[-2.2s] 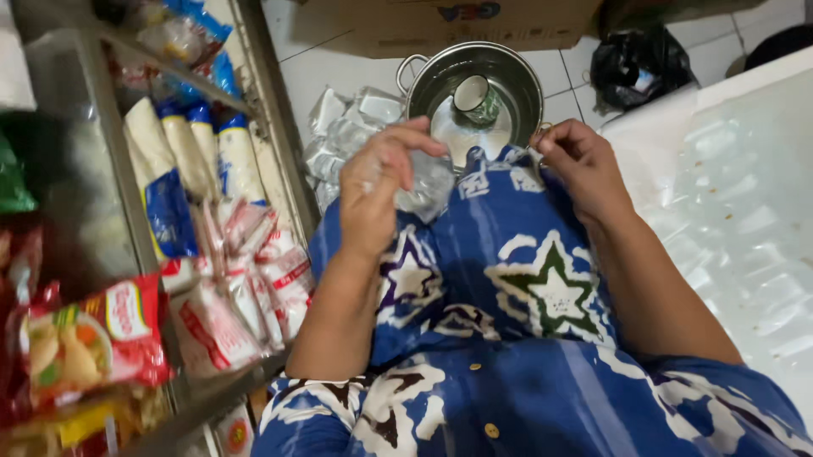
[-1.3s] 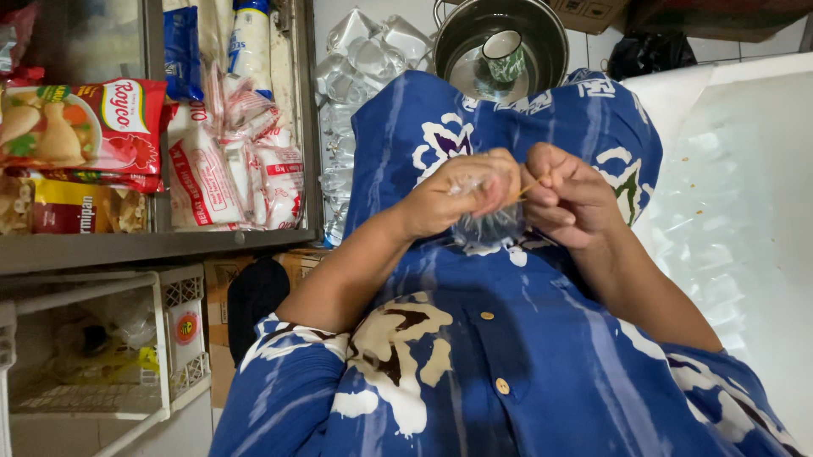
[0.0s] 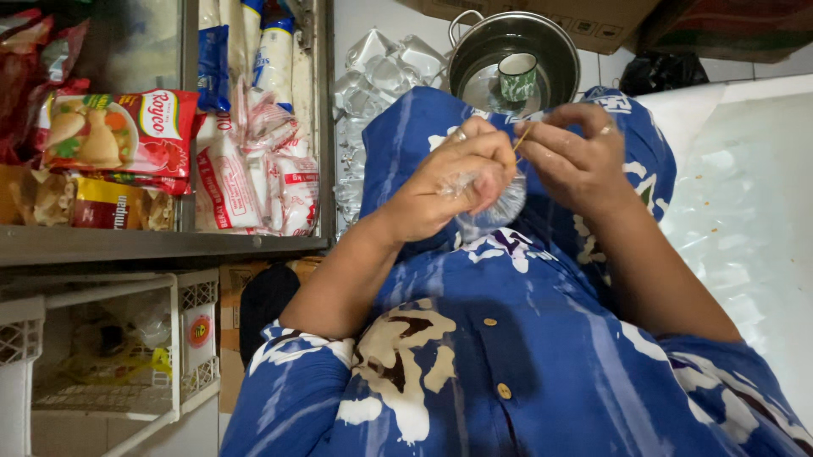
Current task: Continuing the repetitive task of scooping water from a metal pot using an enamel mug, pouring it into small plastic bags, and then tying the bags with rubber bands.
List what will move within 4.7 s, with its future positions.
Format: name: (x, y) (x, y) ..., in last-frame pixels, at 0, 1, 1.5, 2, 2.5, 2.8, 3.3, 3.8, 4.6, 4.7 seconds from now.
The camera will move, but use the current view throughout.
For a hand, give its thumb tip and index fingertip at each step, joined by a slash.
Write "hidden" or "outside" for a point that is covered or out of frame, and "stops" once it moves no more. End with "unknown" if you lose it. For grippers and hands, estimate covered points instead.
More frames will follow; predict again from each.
water-filled clear plastic bag: (493, 203) (479, 222) (510, 146) (503, 218) (520, 222) (505, 217) (470, 135) (494, 185) (493, 201) (492, 204)
yellow rubber band: (521, 137) hidden hidden hidden hidden hidden hidden hidden (511, 190) (510, 197)
left hand: (500, 195)/(487, 226) (488, 187)/(473, 227) (455, 116)/(466, 159) (505, 211)/(479, 241) (500, 120)/(495, 182) (458, 113)/(470, 163) (453, 122)/(471, 151) (515, 193)/(502, 193) (492, 163)/(495, 206) (487, 158)/(488, 203)
right hand: (527, 157)/(517, 154) (515, 192)/(507, 184) (536, 176)/(480, 208) (518, 181)/(518, 184) (488, 157)/(501, 175) (482, 191)/(461, 197) (498, 190)/(482, 194) (527, 178)/(514, 164) (519, 203)/(525, 215) (516, 213)/(524, 226)

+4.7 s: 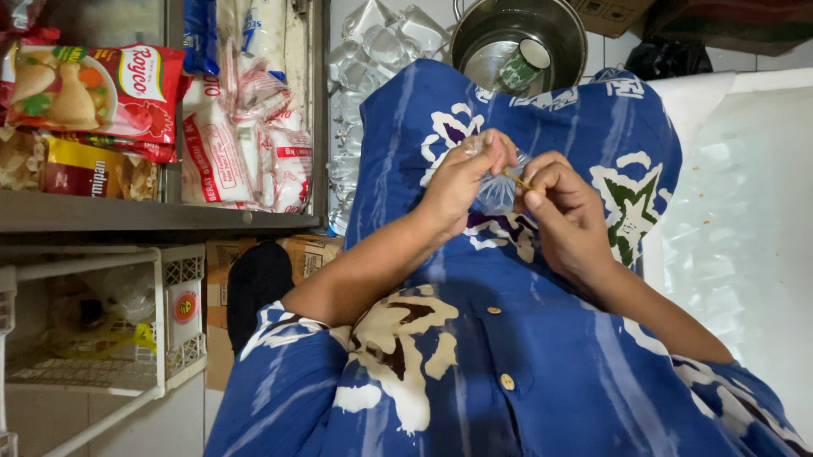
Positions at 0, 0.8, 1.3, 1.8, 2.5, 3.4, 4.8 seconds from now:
water-filled clear plastic bag: (499, 188) (528, 199) (527, 197) (532, 194) (539, 195) (545, 189) (548, 195)
yellow rubber band: (518, 182) (544, 167) (544, 171) (543, 176) (554, 172) hidden hidden
left hand: (496, 138)/(495, 186) (538, 171)/(541, 176) (541, 169)/(534, 170) (536, 186)/(535, 182) (553, 184)/(549, 178) (546, 182)/(553, 177) (551, 189)/(568, 178)
right hand: (525, 199)/(532, 212) (564, 184)/(548, 160) (539, 186)/(537, 170) (554, 182)/(566, 171) (568, 172)/(589, 164) (587, 190)/(578, 159) (567, 198)/(609, 168)

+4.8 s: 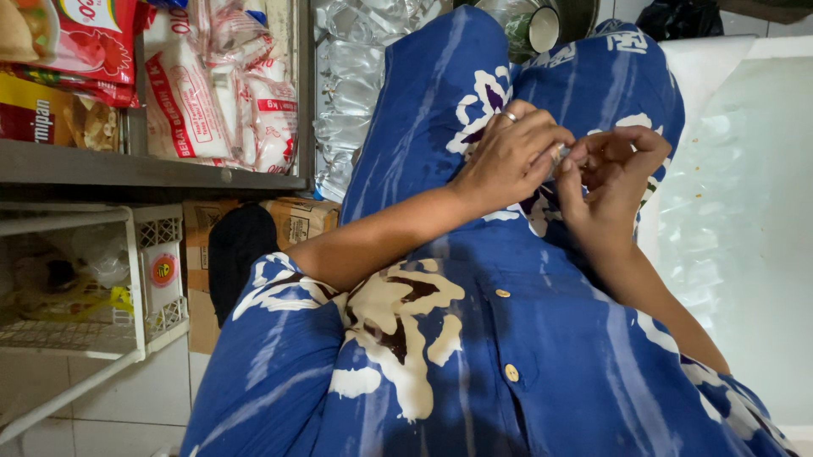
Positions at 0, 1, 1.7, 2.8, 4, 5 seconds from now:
water-filled clear plastic bag: (554, 163) (554, 168) (556, 175) (568, 178) (571, 161) (563, 175)
yellow rubber band: hidden hidden (567, 162) hidden (589, 173) (566, 172)
left hand: (557, 157)/(576, 145) (562, 149)/(564, 154) (567, 163)/(583, 144) (590, 193)/(599, 164) (584, 173)/(572, 184) (561, 175)/(595, 159)
right hand: (573, 167)/(622, 136) (590, 168)/(627, 126) (577, 156)/(673, 96) (613, 180)/(619, 140) (602, 181)/(641, 133) (575, 186)/(650, 125)

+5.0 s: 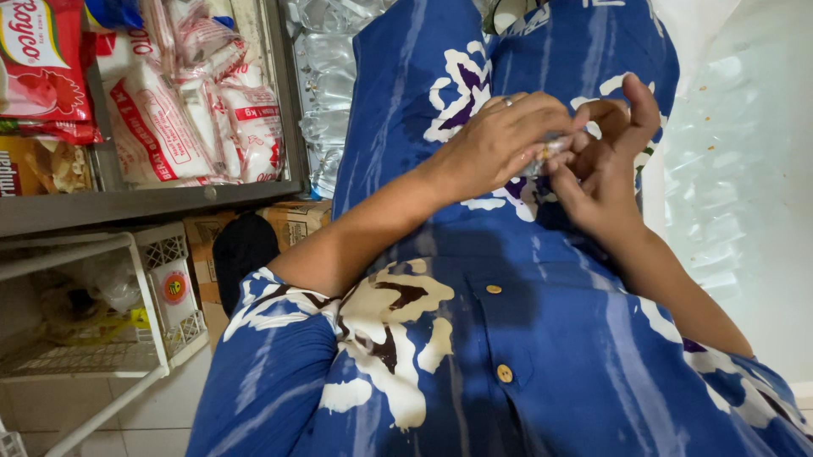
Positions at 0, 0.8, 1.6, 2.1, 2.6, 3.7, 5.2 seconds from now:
water-filled clear plastic bag: (544, 155) (531, 172) (550, 182) (553, 162) (542, 160) (543, 171) (491, 73)
left hand: (542, 155)/(575, 134) (550, 159)/(557, 156) (565, 173)/(565, 176) (557, 161)/(574, 148) (554, 146)/(559, 144) (557, 158)/(551, 152) (519, 104)/(484, 40)
right hand: (559, 164)/(628, 91) (547, 169)/(606, 120) (580, 172)/(591, 140) (587, 172)/(594, 148) (596, 172)/(596, 126) (557, 166)/(654, 72) (602, 87)/(616, 49)

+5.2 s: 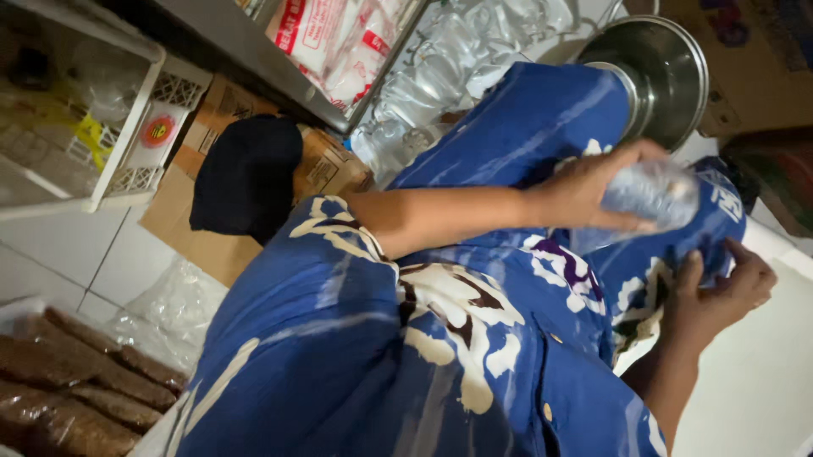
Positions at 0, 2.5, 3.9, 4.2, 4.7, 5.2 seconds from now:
empty clear plastic bag: hidden hidden (767, 252) (742, 247) (768, 249) (793, 270)
left hand: (648, 237)/(667, 172) (428, 108)/(390, 104) (506, 198)/(510, 181) (509, 200)/(520, 178) (520, 201)/(531, 178) (522, 201)/(531, 178)
right hand: (697, 265)/(728, 248) (705, 246)/(726, 243) (727, 264)/(729, 253) (699, 263)/(700, 260) (737, 263)/(743, 269) outside

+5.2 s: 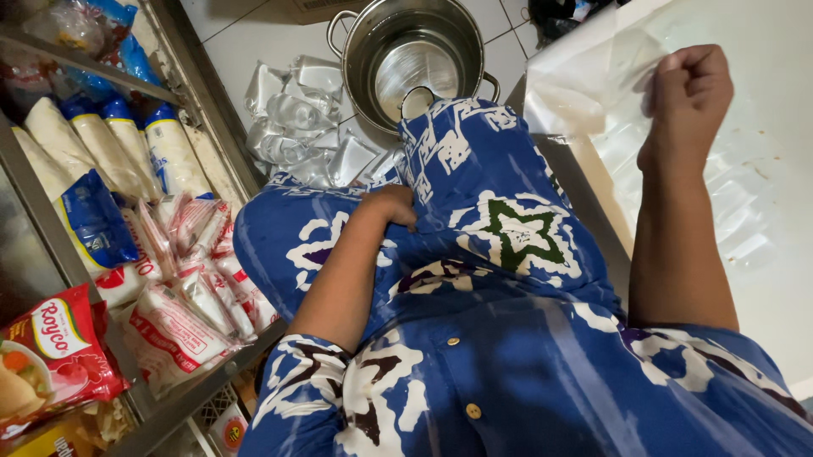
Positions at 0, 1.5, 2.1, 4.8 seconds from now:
empty clear plastic bag: (587, 86) (584, 109) (496, 171) (337, 0)
green and white enamel mug: (420, 103) (420, 103) (420, 103) (415, 73)
left hand: (414, 241)/(411, 210) outside (497, 210)/(488, 184) (313, 24)/outside
right hand: (670, 70)/(674, 79) (651, 88)/(652, 108) (511, 182)/(524, 179) (357, 47)/(354, 36)

